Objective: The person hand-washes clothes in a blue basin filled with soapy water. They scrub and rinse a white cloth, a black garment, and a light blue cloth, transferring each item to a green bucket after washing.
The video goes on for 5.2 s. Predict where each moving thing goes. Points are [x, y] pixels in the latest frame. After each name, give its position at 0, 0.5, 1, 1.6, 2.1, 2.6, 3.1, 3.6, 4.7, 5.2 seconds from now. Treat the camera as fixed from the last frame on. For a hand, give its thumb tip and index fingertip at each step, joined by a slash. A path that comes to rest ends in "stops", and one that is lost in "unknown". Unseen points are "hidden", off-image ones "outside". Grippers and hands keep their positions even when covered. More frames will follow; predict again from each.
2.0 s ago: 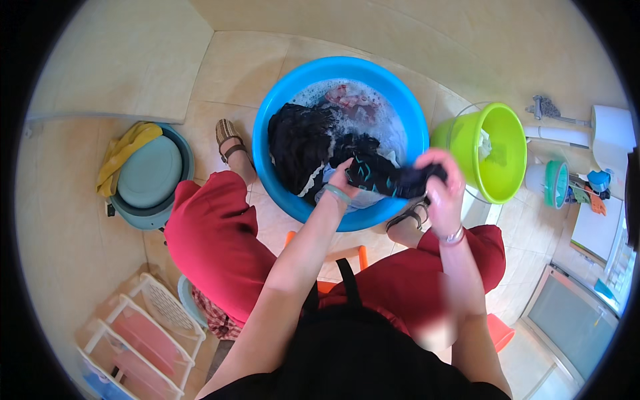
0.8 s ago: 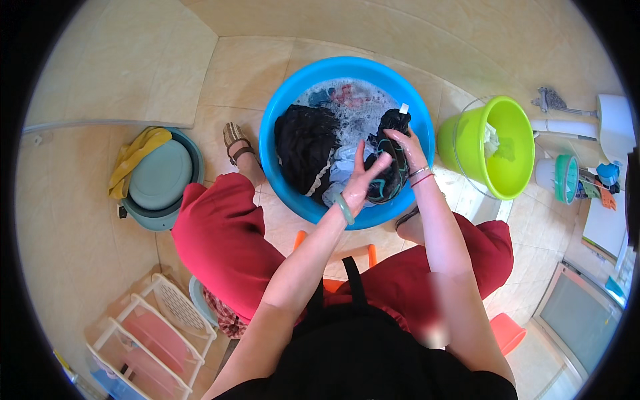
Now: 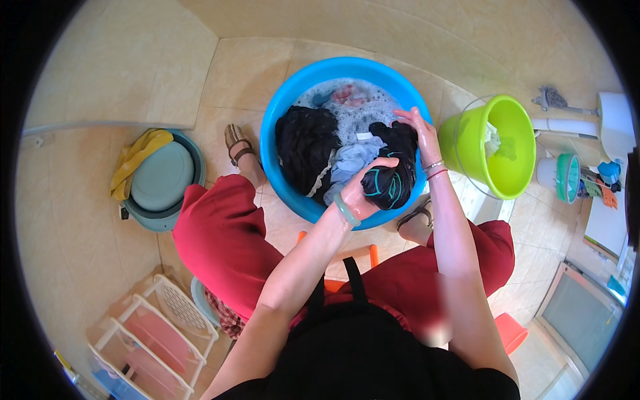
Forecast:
black garment with teal trim: [393, 168] [389, 161] [403, 163] [408, 149] [412, 138] [413, 153] [385, 166] [375, 176] [384, 130] [465, 130]
left hand: [392, 160]/[403, 160] [372, 150]/[398, 145] [368, 156]/[398, 178] [390, 124]/[359, 107] [421, 149]/[429, 131] [408, 190]/[418, 193] [396, 224]/[403, 221] [385, 220]/[389, 214] [323, 83]/[344, 84] [387, 140]/[363, 89]
right hand: [415, 108]/[395, 109] [438, 130]/[406, 113] [423, 133]/[423, 108] [441, 136]/[436, 130] [417, 113]/[401, 107] [395, 110]/[381, 126] [363, 124]/[367, 146] [357, 132]/[362, 150] [415, 151]/[425, 100] [503, 127]/[495, 105]

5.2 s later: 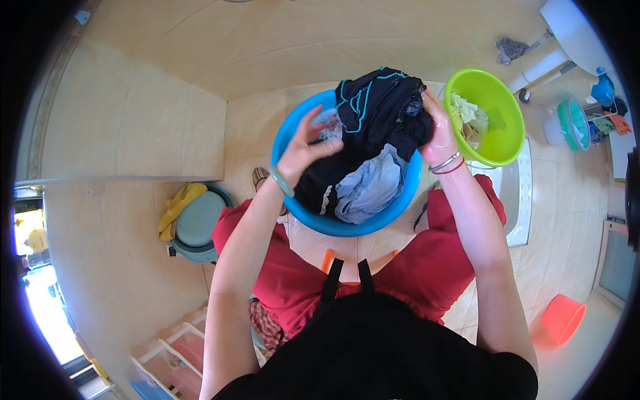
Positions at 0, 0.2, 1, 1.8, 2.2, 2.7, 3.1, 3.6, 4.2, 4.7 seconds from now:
black garment with teal trim: [382, 110] [385, 106] [488, 115] [477, 137] stops
black garment with white trim: [318, 187] [318, 187] [318, 187] [318, 187] [318, 187] [305, 166] [317, 157] [335, 148] [321, 159] [326, 164]
left hand: [337, 141]/[320, 113] [336, 125]/[336, 103] [474, 113]/[466, 90] [462, 122]/[455, 117] [364, 139]/[362, 135] [323, 179]/[305, 163] [368, 175]/[364, 150] [389, 181]/[391, 155] [329, 190]/[322, 191] [341, 191]/[337, 168]
right hand: [419, 92]/[407, 80] [435, 92]/[417, 74] [496, 127]/[494, 115] [485, 140]/[493, 131] [368, 146]/[372, 140] [351, 192]/[356, 185] [376, 145]/[367, 147] [402, 144]/[387, 136] [336, 196]/[330, 183] [382, 174]/[400, 166]

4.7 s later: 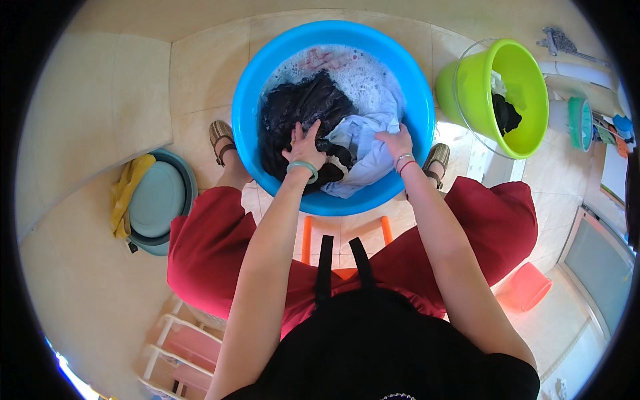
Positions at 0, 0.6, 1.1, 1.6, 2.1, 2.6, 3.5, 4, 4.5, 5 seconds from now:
black garment with white trim: [303, 118] [275, 135] stops
light blue garment: [364, 148] [333, 140] [329, 148] [323, 145] [323, 146] [330, 148] [317, 154] [331, 167] [364, 153] [386, 147]
dark brown garment: [288, 186] [288, 186] [288, 186] [375, 139] [370, 137] [393, 127] [369, 144] [359, 179] [334, 264] [334, 264]
left hand: [324, 154]/[317, 123] [269, 136]/[302, 135] [330, 150]/[305, 109] [310, 156]/[302, 120] [308, 155]/[296, 126] [305, 155]/[301, 149] [313, 166]/[321, 162] [408, 180]/[407, 193] [336, 153]/[323, 124] [314, 105]/[328, 108]
right hand: [376, 133]/[396, 122] [308, 179]/[298, 158] [293, 209]/[286, 195] [373, 151]/[372, 115] [371, 146]/[378, 131] [401, 125]/[413, 115] [377, 163]/[388, 142] [442, 134]/[421, 111] [434, 129]/[423, 115] [492, 105]/[475, 91]

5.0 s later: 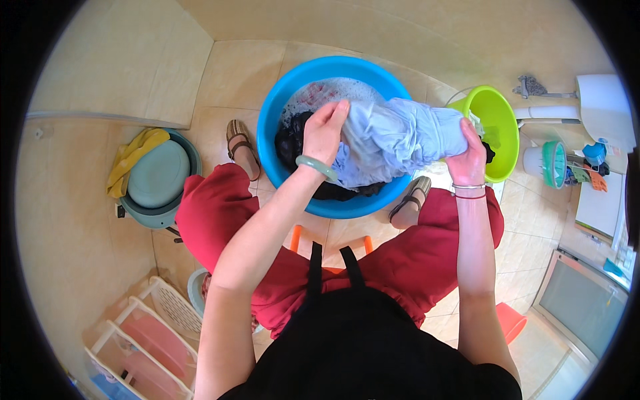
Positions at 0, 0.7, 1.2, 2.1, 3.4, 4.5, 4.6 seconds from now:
light blue garment: [392, 138] [383, 146] [410, 110] [383, 117] [397, 125] [364, 121] [365, 121]
left hand: [346, 104]/[354, 110] [442, 187]/[435, 167] [390, 32]/[380, 18] [426, 73]/[431, 69] [417, 92]/[430, 101] [355, 160]/[358, 132] [354, 159]/[360, 132]
right hand: [466, 122]/[455, 113] [434, 130]/[425, 117] [503, 87]/[496, 77] [406, 132]/[416, 115] [393, 147]/[393, 128] [423, 101]/[411, 98] [424, 101]/[412, 98]

